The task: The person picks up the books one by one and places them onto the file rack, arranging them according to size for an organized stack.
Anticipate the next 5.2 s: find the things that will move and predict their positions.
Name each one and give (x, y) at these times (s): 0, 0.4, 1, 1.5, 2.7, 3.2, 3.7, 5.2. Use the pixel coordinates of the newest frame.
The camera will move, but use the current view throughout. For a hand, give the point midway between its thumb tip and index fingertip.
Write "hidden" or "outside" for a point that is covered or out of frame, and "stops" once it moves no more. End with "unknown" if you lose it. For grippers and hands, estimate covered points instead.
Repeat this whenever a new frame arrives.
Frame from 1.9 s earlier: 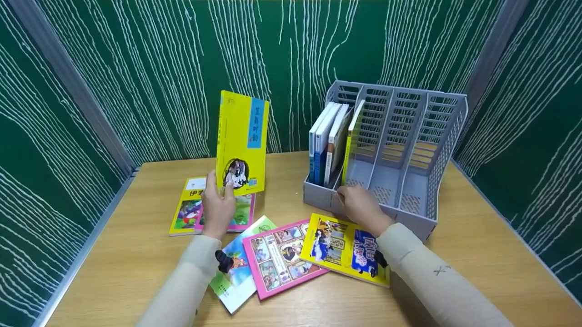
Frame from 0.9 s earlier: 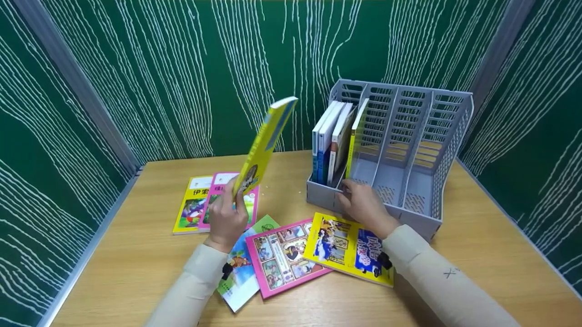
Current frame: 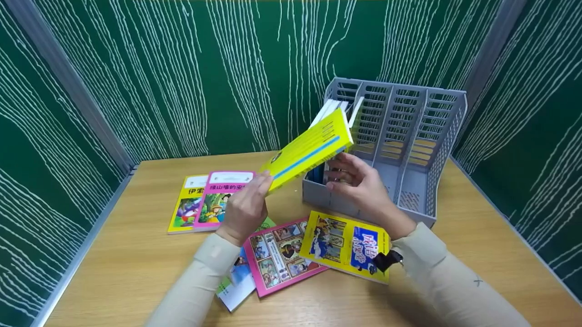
large yellow book with blue title strip: (305, 152) (316, 154) (325, 158) (342, 145) (414, 119) (416, 121) (383, 134) (355, 138)
left hand: (282, 182) (294, 182) (301, 186) (295, 175) (322, 180) (331, 184) stops
right hand: (343, 166) (338, 167) (351, 159) (371, 150) (440, 137) (430, 141) (394, 150) (359, 142)

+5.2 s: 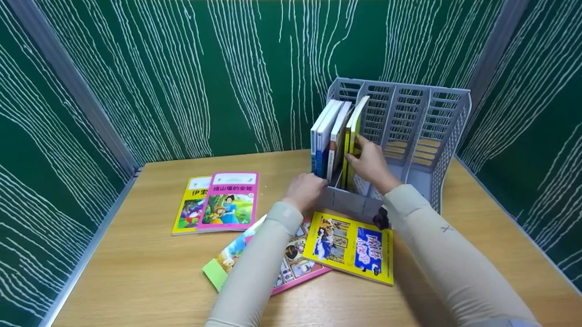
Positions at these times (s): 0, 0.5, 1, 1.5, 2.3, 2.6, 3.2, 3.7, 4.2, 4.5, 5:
small pink book with girl on cover: (228, 201) (228, 201) (228, 201) (228, 201) (228, 201) (228, 201) (228, 201) (230, 201) (231, 199) (233, 195) (233, 190)
left hand: (338, 185) (337, 185) (337, 184) (306, 174) (245, 183) (229, 194) (232, 210) (234, 207) (234, 203) (227, 196) (229, 188)
right hand: (362, 142) (360, 142) (363, 148) (363, 160) (354, 183) (350, 187) stops

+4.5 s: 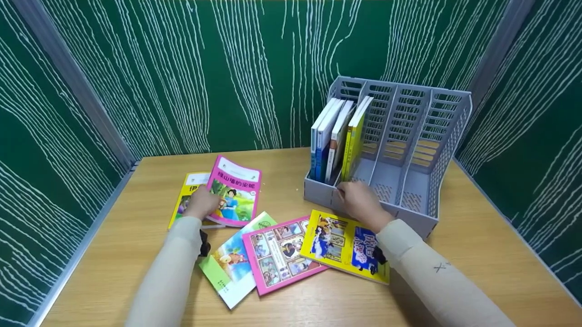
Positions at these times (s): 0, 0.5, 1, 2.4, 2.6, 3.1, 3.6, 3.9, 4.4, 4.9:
small pink book with girl on cover: (232, 192) (232, 186) (228, 169) (271, 142) (282, 143) (302, 147) (314, 156) (321, 154) (338, 144) (372, 136)
left hand: (225, 192) (227, 184) (227, 172) (267, 164) (273, 165) (289, 171) (305, 179) (309, 178) (306, 171) (305, 171)
right hand: (346, 190) (347, 190) (346, 190) (348, 163) (345, 162) (333, 163) (337, 159) (344, 157) (368, 149) (402, 146)

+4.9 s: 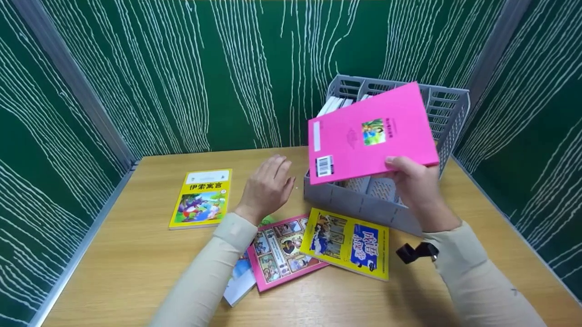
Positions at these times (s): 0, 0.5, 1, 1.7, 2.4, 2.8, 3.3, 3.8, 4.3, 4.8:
small pink book with girl on cover: (371, 134) (401, 131) (424, 128) (432, 130) (402, 138) (391, 147) (383, 146) stops
left hand: (305, 169) (326, 181) (335, 183) (335, 185) (335, 184) (335, 184) (335, 184) (335, 184) (337, 185) (334, 180)
right hand: (401, 144) (434, 138) (454, 138) (449, 141) (413, 143) (397, 155) (388, 150) (388, 147) (392, 133) (390, 123)

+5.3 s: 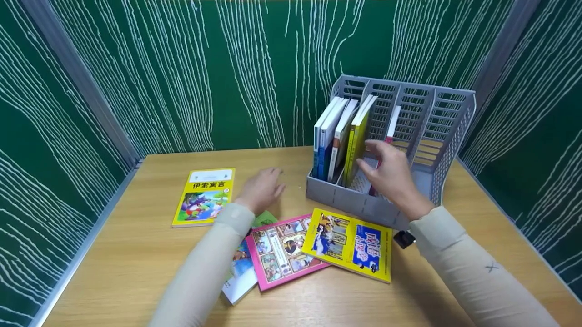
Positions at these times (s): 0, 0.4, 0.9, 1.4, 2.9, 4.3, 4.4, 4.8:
small yellow fable book with white header: (205, 196) (205, 196) (205, 196) (205, 196) (206, 197) (211, 184) (211, 183) (214, 173)
left hand: (296, 177) (267, 174) (230, 184) (203, 195) (203, 206) (204, 192) (204, 191) (209, 183)
right hand: (372, 150) (361, 169) (355, 183) (351, 189) stops

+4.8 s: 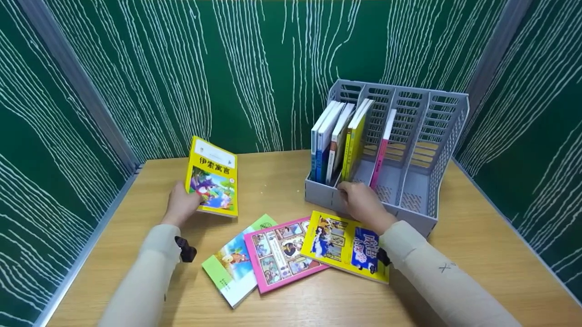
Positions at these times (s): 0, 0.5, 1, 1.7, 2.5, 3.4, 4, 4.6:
small yellow fable book with white header: (213, 177) (224, 163) (237, 150) (262, 141) (303, 144) (320, 156) (353, 141) (389, 138)
left hand: (209, 187) (221, 179) (237, 171) (259, 168) (285, 172) (303, 181) (308, 169) (326, 176)
right hand: (348, 191) (349, 179) (350, 167) (347, 154) (337, 157) (346, 155) (383, 143) (423, 141)

